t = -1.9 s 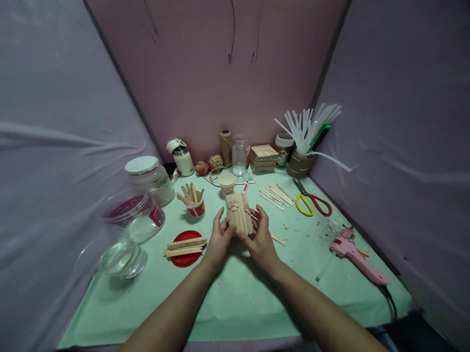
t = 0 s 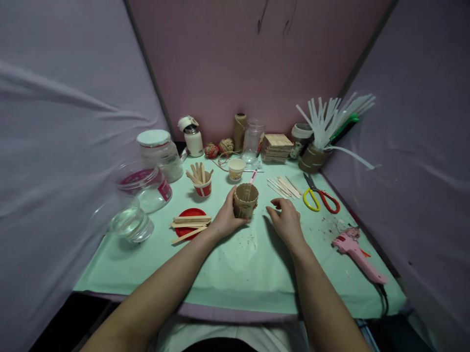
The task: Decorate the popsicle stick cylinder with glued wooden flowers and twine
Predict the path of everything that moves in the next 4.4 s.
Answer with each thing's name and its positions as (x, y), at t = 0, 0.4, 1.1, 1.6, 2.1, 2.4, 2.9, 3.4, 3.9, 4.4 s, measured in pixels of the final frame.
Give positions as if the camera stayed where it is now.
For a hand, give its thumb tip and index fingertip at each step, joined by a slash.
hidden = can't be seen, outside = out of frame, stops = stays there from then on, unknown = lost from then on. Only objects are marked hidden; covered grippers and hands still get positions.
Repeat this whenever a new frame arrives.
left hand: (252, 222)/(238, 186) (248, 220)/(235, 187) (249, 215)/(233, 188) (245, 211)/(238, 198) (236, 204)/(231, 197) (233, 205)/(237, 205) (236, 214)/(234, 227) (238, 215)/(241, 222) unknown
right hand: (269, 206)/(270, 204) (259, 210)/(260, 202) (253, 212)/(254, 198) (252, 211)/(252, 206) (258, 206)/(255, 210) (264, 203)/(263, 209) (274, 189)/(274, 192) (234, 136)/(234, 132) (206, 137)/(209, 133) (205, 132)/(209, 130)

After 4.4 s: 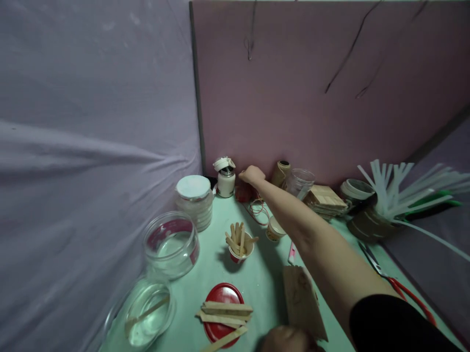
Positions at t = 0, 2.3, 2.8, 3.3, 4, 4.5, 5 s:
small ball of jute twine: hidden hidden hidden outside (348, 178) (408, 186) (401, 269)
left hand: (319, 346)/outside (265, 139)/(267, 138) (252, 137)/(254, 140) (277, 132)/(276, 134) (321, 203)/(332, 196) (280, 161)/(282, 161) (289, 194)/(290, 185)

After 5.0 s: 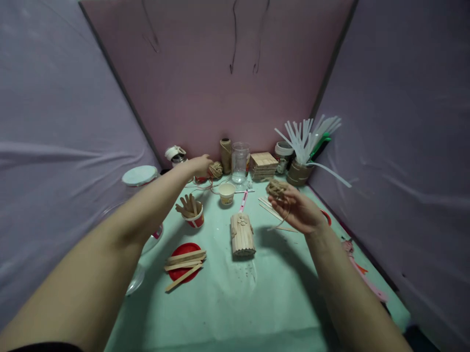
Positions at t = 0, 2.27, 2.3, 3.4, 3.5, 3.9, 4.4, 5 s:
small ball of jute twine: (276, 190) (231, 284) (231, 284) (230, 285) (232, 284) (253, 261) (231, 284) (218, 284)
small clear glass bowl: (135, 280) (210, 255) (218, 238) (285, 176) stops
left hand: (219, 164)/(216, 157) (227, 238)/(209, 200) (227, 238)/(209, 200) (297, 176)/(286, 161) (300, 178)/(286, 161) (299, 210)/(294, 196) (239, 288)/(235, 267) (219, 275)/(224, 269)
right hand: (281, 194)/(278, 182) (240, 297)/(230, 276) (240, 298)/(230, 277) (236, 303)/(225, 276) (237, 299)/(227, 276) (260, 268)/(256, 251) (240, 287)/(239, 277) (308, 286)/(296, 278)

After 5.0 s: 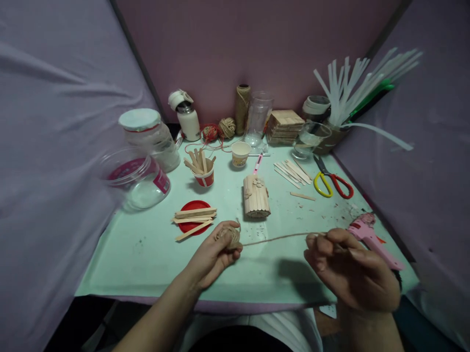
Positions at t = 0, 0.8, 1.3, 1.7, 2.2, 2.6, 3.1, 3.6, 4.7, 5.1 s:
small ball of jute twine: (229, 238) (248, 231) stops
left hand: (232, 230)/(235, 226) (253, 217)/(255, 208) (261, 186)/(257, 188) (252, 185)/(249, 178) (251, 195)/(250, 193) (249, 195)/(251, 197) (248, 195)/(250, 197) (251, 196)/(251, 197) (254, 195)/(246, 188) (255, 196)/(245, 187)
right hand: (348, 248)/(332, 238) (269, 200)/(270, 214) (263, 200)/(268, 210) (268, 198)/(264, 198) (270, 197)/(270, 203) (273, 198)/(274, 205) (272, 201)/(273, 206) (272, 201)/(273, 206) (271, 200)/(272, 205) (268, 197)/(269, 202)

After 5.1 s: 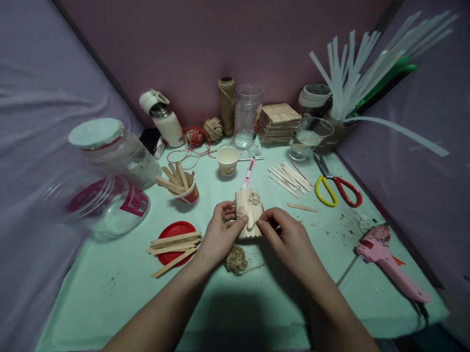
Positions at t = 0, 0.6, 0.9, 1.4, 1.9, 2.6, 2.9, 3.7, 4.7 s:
left hand: (245, 216)/(234, 204) (245, 215)/(234, 202) (247, 217)/(249, 222) (249, 217)/(251, 220) (253, 228)/(259, 222) (256, 226)/(256, 225) (255, 226)/(256, 225) (253, 229)/(255, 221) (249, 230)/(254, 242)
right hand: (260, 220)/(261, 226) (265, 214)/(258, 216) (263, 221)/(262, 223) (282, 219)/(278, 225) (262, 213)/(257, 219) (260, 214)/(260, 217) (260, 214)/(260, 215) (267, 215)/(260, 214) (268, 239)/(263, 229)

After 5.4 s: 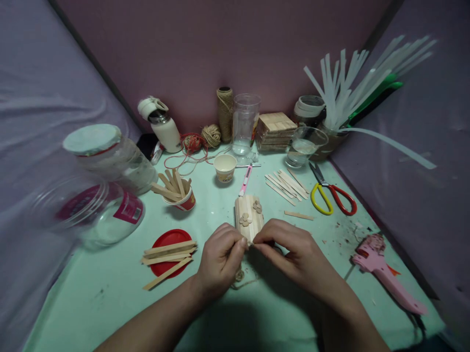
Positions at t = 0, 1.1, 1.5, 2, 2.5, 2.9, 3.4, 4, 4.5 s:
popsicle stick cylinder with wooden flowers: (250, 217) (249, 222) (246, 217) (239, 211) (238, 215) (238, 215) (239, 216) (234, 214) (232, 212)
left hand: (243, 239)/(247, 253) (259, 243)/(239, 203) (257, 242)/(234, 200) (249, 232)/(232, 199) (253, 239)/(227, 196) (254, 239)/(227, 197) (244, 231)/(231, 199) (235, 223)/(226, 198) (230, 221)/(228, 199)
right hand: (258, 244)/(256, 251) (267, 224)/(266, 230) (265, 221)/(266, 228) (269, 222)/(268, 228) (254, 232)/(256, 240) (254, 232)/(256, 239) (253, 232)/(257, 240) stops

